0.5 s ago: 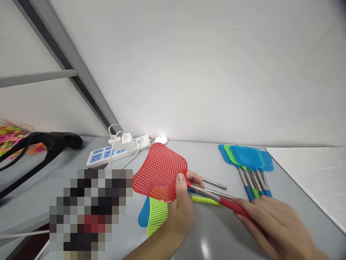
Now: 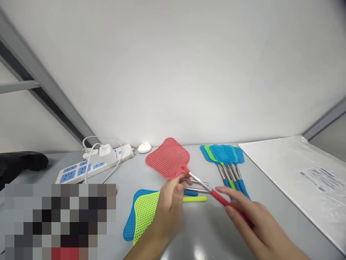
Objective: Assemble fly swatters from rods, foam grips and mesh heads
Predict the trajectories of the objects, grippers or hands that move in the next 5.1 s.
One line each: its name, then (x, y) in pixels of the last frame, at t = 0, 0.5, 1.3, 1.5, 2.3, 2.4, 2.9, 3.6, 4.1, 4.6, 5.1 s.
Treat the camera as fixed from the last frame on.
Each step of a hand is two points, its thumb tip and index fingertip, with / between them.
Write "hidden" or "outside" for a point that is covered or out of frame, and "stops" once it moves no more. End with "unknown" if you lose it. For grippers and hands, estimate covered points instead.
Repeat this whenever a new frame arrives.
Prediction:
red fly swatter: (194, 178) (247, 168) (238, 167) (234, 167) (223, 162) stops
lime green foam grip: (195, 199) (195, 199) (195, 199) (195, 199) (196, 200) (199, 200) (210, 179) (211, 197) (211, 200) (210, 202) (208, 205)
telescopic metal rod: (199, 182) (199, 182) (199, 182) (199, 182) (186, 181) (183, 180) (187, 168) (224, 178) (227, 164) (216, 168) (215, 176)
left hand: (179, 180)/(191, 178) (196, 191)/(199, 199) (197, 192)/(195, 203) (196, 192)/(196, 202) (189, 203)/(185, 205) (191, 208)/(187, 208) (205, 186)/(206, 183) (213, 202)/(215, 211) (214, 199)/(216, 208) (212, 202)/(214, 209) (213, 201)/(215, 211)
right hand: (231, 209)/(218, 191) (260, 184)/(253, 177) (242, 183)/(238, 175) (239, 184)/(234, 177) (209, 181)/(209, 183) (206, 182)/(207, 185) (210, 169)/(212, 172) (220, 175)/(214, 175) (218, 185)/(209, 191) (211, 201)/(192, 195) (219, 169)/(214, 179)

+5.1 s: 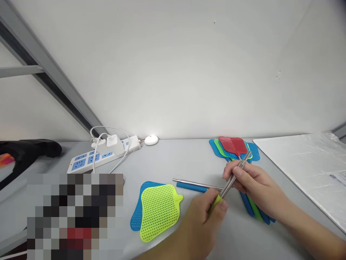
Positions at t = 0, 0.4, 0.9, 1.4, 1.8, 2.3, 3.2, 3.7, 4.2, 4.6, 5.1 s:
lime green foam grip: (217, 201) (208, 198) (196, 177) (188, 162) (188, 164) (188, 163) (248, 190) (251, 188) (269, 171) (260, 183) (264, 182)
telescopic metal rod: (235, 176) (240, 172) (179, 147) (184, 145) (184, 144) (185, 143) (200, 192) (205, 201) (229, 190) (223, 205) (221, 201)
lime green mesh head: (159, 210) (159, 210) (159, 210) (159, 210) (159, 210) (159, 210) (143, 242) (160, 254) hidden outside (169, 242)
left hand: (225, 200)/(226, 210) (219, 194)/(220, 186) (186, 157)/(186, 149) (188, 165)/(192, 161) (184, 168)/(189, 168) (183, 167)/(187, 171) (181, 202)/(183, 189) (183, 210)/(183, 197) (225, 229)/(213, 226) (210, 209)/(201, 228) (202, 200)/(194, 215)
right hand: (234, 166)/(227, 176) (232, 163)/(230, 179) (175, 151)/(179, 158) (174, 129)/(185, 147) (176, 135)/(185, 152) (177, 136)/(185, 152) (209, 190)/(201, 188) (215, 196)/(202, 192) (227, 189)/(224, 186) (217, 203)/(216, 198) (217, 198)/(214, 191)

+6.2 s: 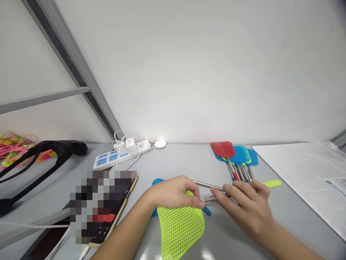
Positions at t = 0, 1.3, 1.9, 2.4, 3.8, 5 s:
lime green foam grip: (271, 184) (270, 190) hidden hidden (224, 193) (223, 184)
telescopic metal rod: (224, 195) (225, 177) (222, 183) (222, 178) (205, 177) (210, 171)
lime green mesh head: (181, 225) (190, 167) (194, 169) (192, 163) (175, 152) (185, 145)
left hand: (208, 207)/(198, 208) (185, 158)/(181, 146) (199, 171)/(201, 169) (190, 165)/(185, 147) (189, 157)/(198, 162) (196, 150)/(206, 161)
right hand: (226, 197)/(215, 193) (227, 182)/(222, 177) (226, 185)/(220, 188) (223, 181)/(219, 185) (219, 185)/(228, 203) (218, 185)/(213, 188)

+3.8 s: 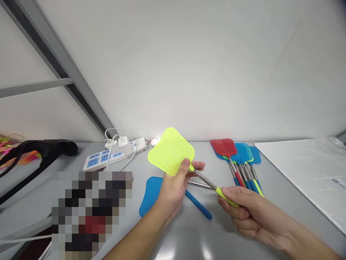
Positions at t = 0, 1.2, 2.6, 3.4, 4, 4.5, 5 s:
lime green foam grip: (227, 197) (226, 187) hidden hidden (286, 177) (271, 185) (279, 171)
telescopic metal rod: (205, 179) (211, 172) (193, 175) (187, 196) (181, 163) (170, 188) (158, 171)
lime green mesh head: (171, 152) (183, 144) (127, 158) (110, 208) (73, 151) (51, 187) (37, 157)
left hand: (188, 158)/(197, 163) (195, 149)/(206, 161) (168, 163)/(167, 179) (209, 188)/(201, 205) (168, 152)/(161, 169) (202, 177)/(194, 199) (176, 161)/(165, 181)
right hand: (221, 189)/(232, 209) (221, 189)/(214, 190) (221, 188)/(218, 190) (215, 196)/(217, 199) (236, 173)/(243, 180) (221, 185)/(226, 189) (232, 172)/(241, 179)

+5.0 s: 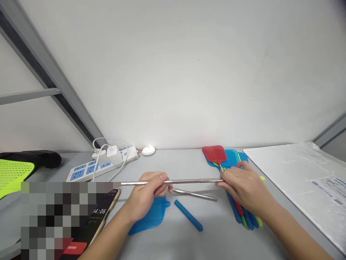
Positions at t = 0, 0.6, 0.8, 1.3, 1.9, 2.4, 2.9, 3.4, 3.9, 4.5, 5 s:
lime green foam grip: (262, 178) (269, 171) (265, 177) (264, 172) (255, 168) (279, 166) (277, 165) (287, 164) (298, 162) hidden hidden
telescopic metal rod: (146, 183) (123, 164) (126, 172) (131, 180) (136, 188) (171, 187) (179, 178) (214, 176) (217, 170) (224, 170) (226, 170)
lime green mesh head: (11, 176) hidden hidden hidden outside (2, 223) (20, 202) (79, 192) (90, 182) (104, 184) (112, 180)
left hand: (165, 172)/(153, 194) (132, 152)/(128, 175) (153, 160)/(150, 183) (166, 167)/(157, 188) (176, 172)/(173, 191) (183, 176)/(176, 197) (170, 170)/(163, 190) (173, 170)/(166, 189) (158, 163)/(155, 183) (157, 162)/(157, 184) (136, 166)/(149, 177)
right hand: (220, 180)/(230, 187) (230, 170)/(235, 175) (222, 176)/(225, 181) (225, 176)/(233, 182) (219, 179)/(216, 171) (224, 176)/(226, 177) (230, 174)/(232, 171) (230, 176)/(231, 175) (236, 170)/(233, 167) (235, 173)/(234, 170) (236, 171)/(237, 172)

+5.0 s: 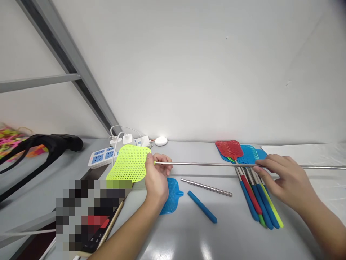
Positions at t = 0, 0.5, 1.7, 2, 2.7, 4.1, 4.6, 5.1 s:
lime green foam grip: hidden hidden (313, 201) (301, 209) (244, 179) (224, 219) (229, 193) (222, 189)
telescopic metal rod: (249, 165) (250, 175) (228, 189) (223, 190) (185, 169) (193, 189) (199, 169) (198, 172)
lime green mesh head: (130, 165) (149, 168) (154, 180) (160, 178) (121, 161) (158, 160) (170, 144) (162, 150)
left hand: (152, 153)/(165, 165) (170, 158)/(187, 168) (175, 168)/(199, 179) (185, 169)/(209, 184) (140, 153)/(154, 155) (176, 160)/(201, 177) (156, 153)/(177, 149) (161, 153)/(179, 150)
right hand: (256, 167)/(257, 168) (243, 178)/(244, 175) (231, 192)/(227, 187) (223, 195)/(220, 192) (247, 186)/(241, 180) (220, 205)/(220, 246) (226, 198)/(220, 195) (225, 194)/(222, 203)

